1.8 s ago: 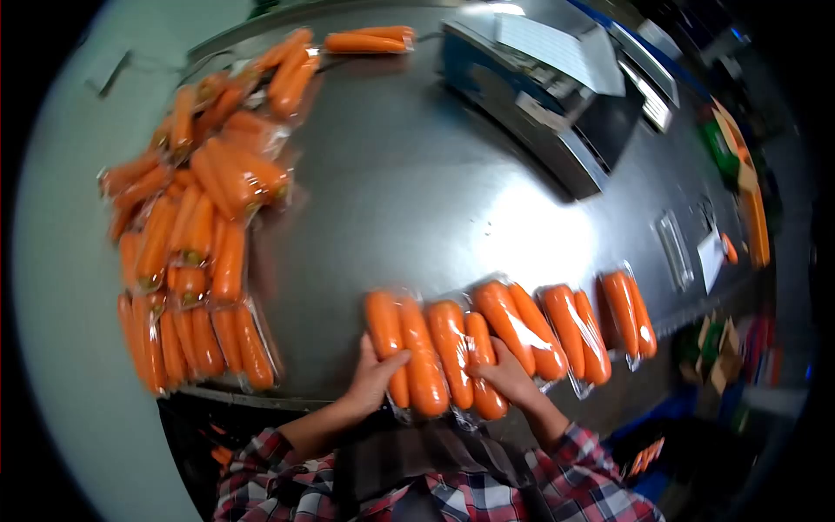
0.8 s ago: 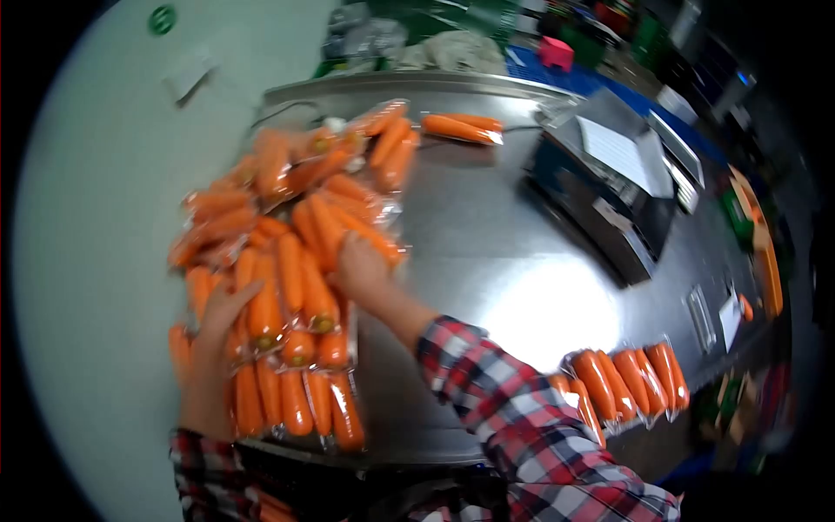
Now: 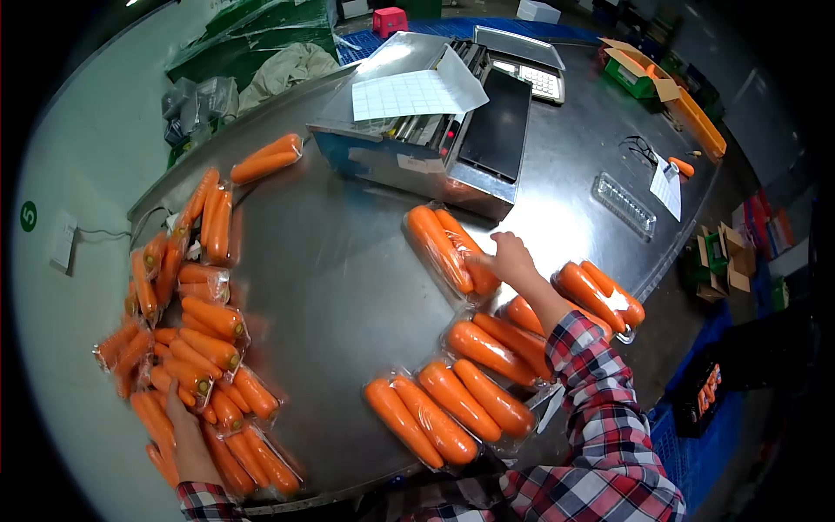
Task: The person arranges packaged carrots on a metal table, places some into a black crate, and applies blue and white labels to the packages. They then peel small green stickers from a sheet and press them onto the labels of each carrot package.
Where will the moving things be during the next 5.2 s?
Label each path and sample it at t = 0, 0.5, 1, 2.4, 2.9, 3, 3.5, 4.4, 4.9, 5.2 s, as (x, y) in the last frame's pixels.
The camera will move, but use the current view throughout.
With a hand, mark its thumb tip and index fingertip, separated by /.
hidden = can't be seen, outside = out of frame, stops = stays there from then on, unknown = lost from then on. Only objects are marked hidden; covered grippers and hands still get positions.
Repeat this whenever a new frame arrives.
wrapped carrot pack: (183, 380) (202, 373) (365, 295) stops
wrapped carrot pack: (214, 320) (214, 320) (214, 320) (305, 332) (330, 328) (319, 333) stops
wrapped carrot pack: (206, 351) (206, 351) (206, 351) (323, 445) (357, 445) (344, 439) stops
wrapped carrot pack: (250, 393) (250, 393) (250, 393) (250, 393) (250, 393) (250, 393) (230, 378) (279, 349) stops
wrapped carrot pack: hidden hidden (208, 396) (208, 396) (208, 396) (208, 396) (204, 389) (326, 457) stops
wrapped carrot pack: (266, 459) (266, 459) (266, 459) (266, 459) (266, 459) (266, 459) (266, 459) (266, 459) (264, 439) (264, 306)
wrapped carrot pack: hidden hidden (213, 451) (213, 451) (213, 451) (213, 451) (213, 451) (213, 451) (217, 450) (229, 437)
left hand: (173, 375)/(179, 378) (201, 393)/(197, 383) (312, 341)/(291, 329) (331, 464)/(315, 448) (350, 465)/(334, 451) (253, 450)/(222, 440) (210, 399)/(186, 392) (232, 497)/(217, 496) (224, 487)/(236, 484) (246, 475)/(230, 479)
right hand: (468, 255)/(486, 242) (458, 213)/(470, 213) (383, 277)/(379, 262) (309, 352)/(331, 326) (344, 356)/(358, 334) (282, 380)/(292, 359) (244, 418)/(258, 399) (237, 440)/(256, 420) (242, 435)/(257, 417) (244, 292)/(254, 291)

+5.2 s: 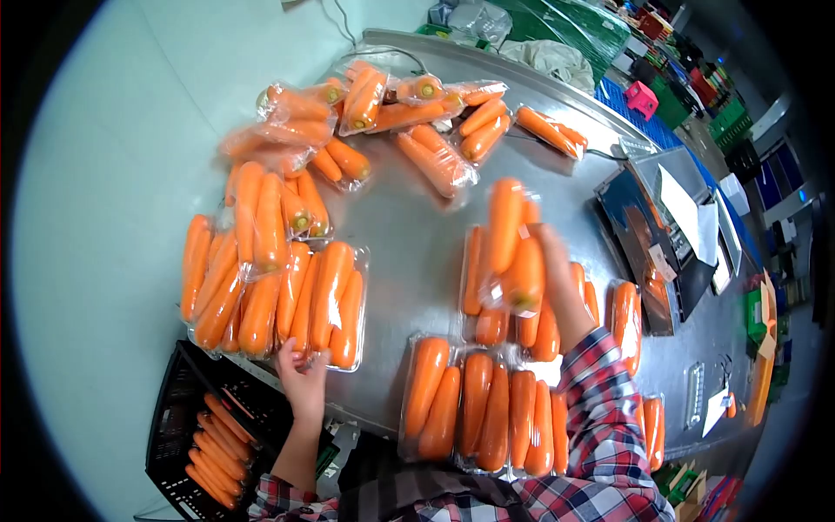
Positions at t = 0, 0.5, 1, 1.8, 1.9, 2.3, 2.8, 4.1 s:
wrapped carrot pack: (514, 245) (538, 201) (538, 199) (538, 199) (538, 199) (538, 199) (538, 199) hidden
wrapped carrot pack: (337, 303) (352, 289) (367, 364) (374, 399) (374, 399) (374, 399) (374, 399) hidden
wrapped carrot pack: (434, 161) (434, 161) (428, 153) (428, 247) (428, 247) (428, 247) (428, 247) hidden
strip of labels on white backing: hidden hidden hidden hidden hidden (448, 454) outside outside
blue and white label: hidden hidden hidden hidden hidden hidden outside (206, 481)
left hand: (325, 354)/(291, 339) (382, 344)/(354, 287) (382, 423)/(362, 377) (396, 472)/(391, 460) (429, 471)/(423, 452) (457, 461)/(452, 448) outside outside
right hand: (535, 227)/(527, 230) (537, 174)/(549, 159) (437, 186)/(438, 152) (451, 337)/(435, 340) (490, 383)/(473, 379) (550, 491)/(538, 486) outside (201, 475)/(203, 472)

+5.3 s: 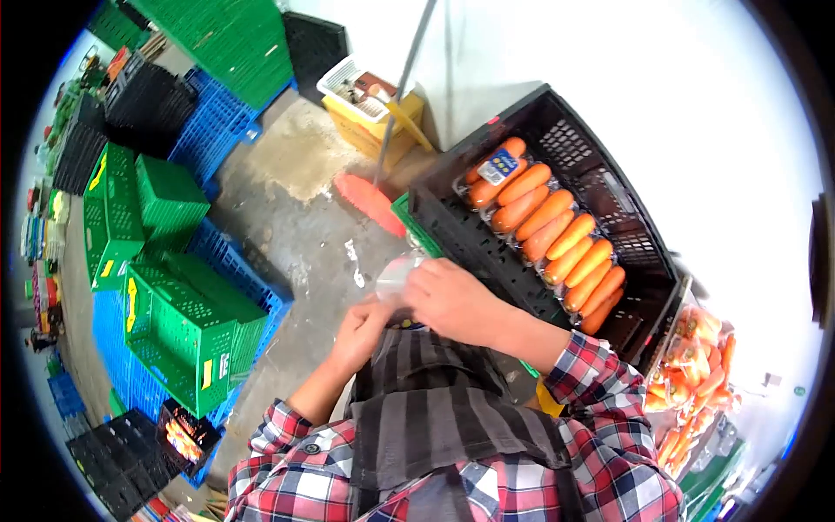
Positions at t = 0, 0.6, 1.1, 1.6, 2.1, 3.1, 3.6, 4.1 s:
strip of labels on white backing: (398, 281) (452, 293) (454, 333) (430, 314) (443, 272) (434, 330) (432, 326) (472, 346)
left hand: (389, 303)/(401, 314) (429, 311)/(424, 325) (450, 370)/(442, 356) (416, 309)/(425, 317) (431, 286)/(430, 307) (441, 347)/(434, 336) (416, 327)/(429, 329) (443, 326)/(444, 333)
right hand: (417, 312)/(414, 299) (466, 330)/(465, 324) (554, 192)/(557, 193) (500, 243)/(505, 235) (463, 309)/(462, 294) (554, 223)/(563, 219) (442, 350)/(452, 338) (503, 370)/(503, 367)

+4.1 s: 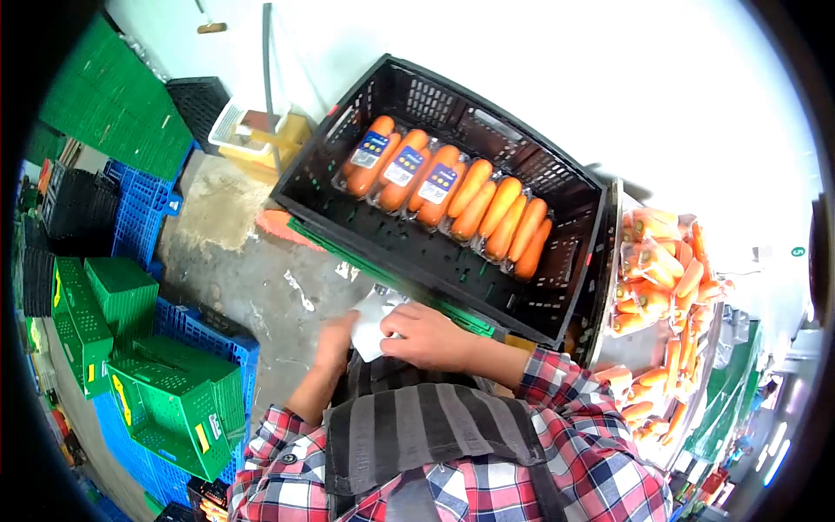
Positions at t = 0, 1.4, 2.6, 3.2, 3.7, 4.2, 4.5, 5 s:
strip of labels on white backing: (373, 326) (392, 317) (401, 349) (386, 312) (414, 336) (398, 347) (409, 345) (488, 383)
left hand: (350, 316)/(357, 323) (376, 317)/(387, 333) (404, 371)/(406, 365) (362, 312)/(370, 321) (396, 353)/(412, 356) (400, 379)/(402, 374) (392, 340)/(395, 351) (467, 384)/(466, 383)
right hand: (397, 340)/(398, 336) (406, 323)/(408, 304) (512, 201)/(522, 192) (420, 337)/(417, 331) (542, 226)/(548, 222) (537, 212)/(542, 198) (439, 368)/(447, 348) (475, 440)/(476, 431)

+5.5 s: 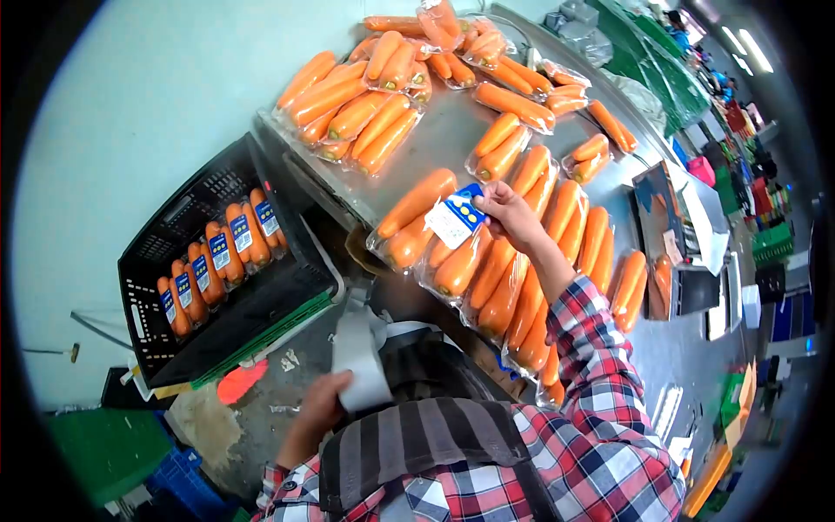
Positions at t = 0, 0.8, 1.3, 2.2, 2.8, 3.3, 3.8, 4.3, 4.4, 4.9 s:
strip of labels on white backing: (360, 363) (348, 331) (351, 332) (370, 321) (390, 337) (377, 357) (381, 357) (450, 402) (447, 408) (446, 429)
blue and white label: (457, 215) (434, 205) stops
blue and white label: hidden hidden hidden hidden (539, 270) (513, 271) stops
left hand: (339, 376)/(351, 372) (346, 330)/(352, 345) (336, 331)/(353, 330) (367, 343)/(369, 354) (379, 348)/(394, 355) (367, 358)/(368, 367) (348, 321)/(363, 325) (443, 446)/(447, 432) (445, 452)/(446, 439) (426, 414)/(428, 427)
right hand: (476, 199)/(484, 201) (371, 357)/(363, 343) (512, 221)/(518, 226) (391, 360)/(386, 354) (557, 255)/(562, 253) (474, 309)/(480, 282) (421, 398)/(415, 391) (553, 299)/(562, 289) (553, 301)/(565, 282) (470, 452)/(472, 434)

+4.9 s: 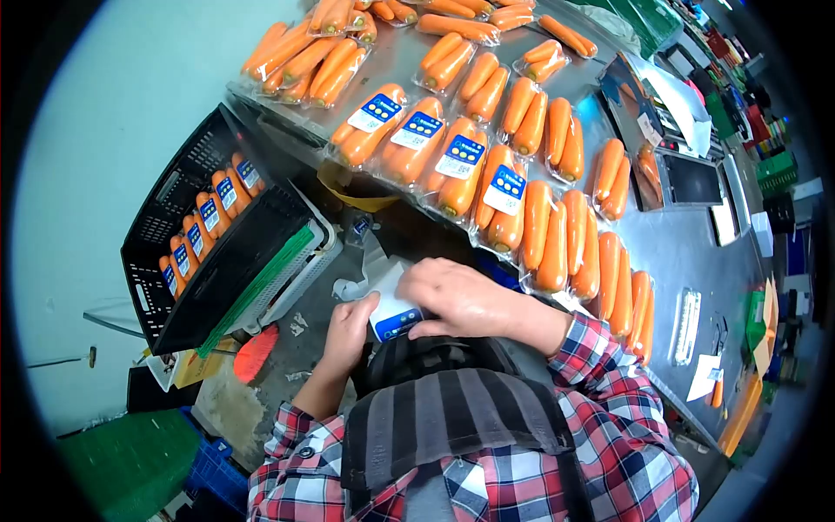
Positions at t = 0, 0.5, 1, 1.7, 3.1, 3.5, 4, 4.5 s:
strip of labels on white backing: (391, 307) (377, 310) (442, 334) (454, 325) (464, 323) (448, 296) (474, 337) (465, 341)
blue and white label: hidden (538, 271) (557, 230) stops
left hand: (375, 297)/(383, 317) (345, 295)/(359, 293) (437, 376)/(439, 364) (454, 346)/(454, 354) (454, 333)/(456, 345) (427, 299)/(434, 295) (482, 366)/(474, 366) (450, 325)/(456, 335)
right hand: (416, 328)/(408, 297) (567, 242)/(572, 241) (559, 221)/(566, 196) (483, 363)/(480, 342) (495, 354)/(492, 342) (652, 272)/(655, 268) (636, 276)/(648, 246) (498, 359)/(496, 353)

